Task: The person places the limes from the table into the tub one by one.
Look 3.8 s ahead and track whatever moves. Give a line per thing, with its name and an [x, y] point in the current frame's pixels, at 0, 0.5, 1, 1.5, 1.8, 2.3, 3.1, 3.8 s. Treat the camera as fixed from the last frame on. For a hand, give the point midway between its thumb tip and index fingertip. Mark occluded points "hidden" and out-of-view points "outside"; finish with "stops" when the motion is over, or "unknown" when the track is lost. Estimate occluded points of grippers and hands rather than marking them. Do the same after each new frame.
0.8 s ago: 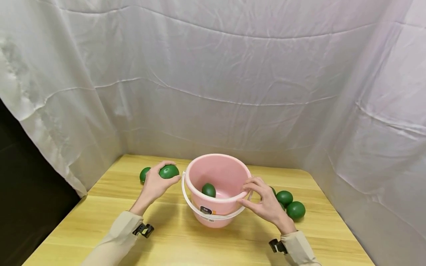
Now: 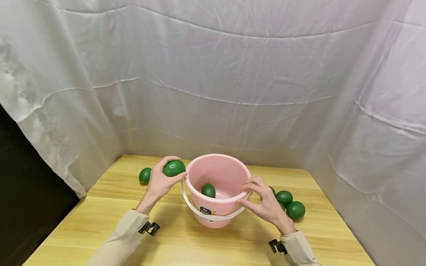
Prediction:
green lime: [174, 168] [181, 166] [190, 166] [197, 170] [197, 171] [198, 172] [216, 190] [216, 190]
left hand: [185, 166] [188, 164] [199, 166] [204, 170] [204, 170] [204, 171] [202, 172] [189, 167]

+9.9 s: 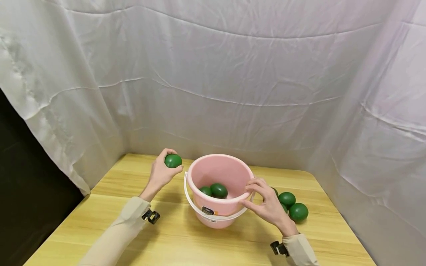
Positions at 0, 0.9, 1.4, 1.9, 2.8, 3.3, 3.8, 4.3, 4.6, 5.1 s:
green lime: [173, 161] [187, 162] [197, 166] [204, 169] [231, 195] stops
left hand: [180, 161] [195, 161] [205, 165] [210, 170] [208, 173] [204, 174] [203, 181] [201, 191] stops
right hand: [243, 197] [243, 197] [243, 197] [244, 197] [244, 198] [243, 197] [252, 187] [266, 184] [271, 191] [272, 203]

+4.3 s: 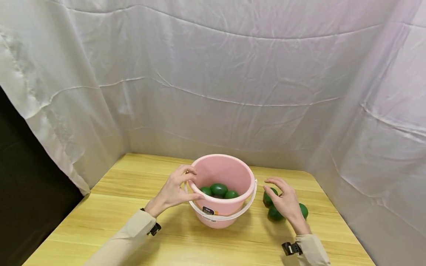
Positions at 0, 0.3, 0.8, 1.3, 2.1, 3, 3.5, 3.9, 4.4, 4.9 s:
green lime: [275, 214] [275, 214] [275, 212] [276, 213] [269, 215] [269, 188] [271, 173] [263, 169] [246, 167] [241, 169]
right hand: [266, 184] [271, 192] [272, 204] [272, 210] [267, 215] [264, 185] [264, 170] [256, 164] [240, 165] [237, 167]

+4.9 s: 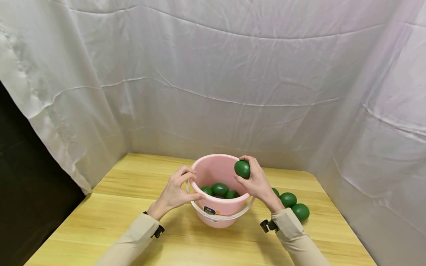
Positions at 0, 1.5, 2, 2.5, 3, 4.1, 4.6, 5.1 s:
green lime: [242, 169] [220, 195] stops
green lime: [274, 194] [274, 194] [274, 194] [274, 194] [274, 194] [271, 195] [268, 195] [263, 196]
right hand: [239, 167] [238, 170] [246, 168] [258, 169] [268, 174] [268, 189] [264, 192] [258, 195]

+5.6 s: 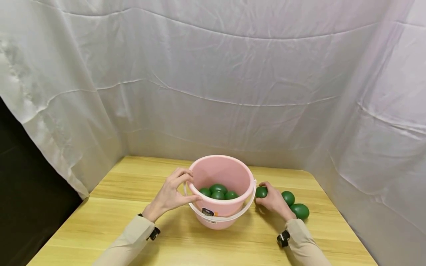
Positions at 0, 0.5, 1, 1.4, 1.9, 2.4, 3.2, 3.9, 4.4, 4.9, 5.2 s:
green lime: [261, 193] [267, 183] [268, 177] [268, 174] [261, 168] [251, 166] [240, 165] [239, 168] [214, 184] stops
right hand: [259, 192] [264, 181] [263, 175] [262, 170] [257, 165] [248, 163] [235, 164] [235, 166] [235, 167] [238, 166] [243, 166]

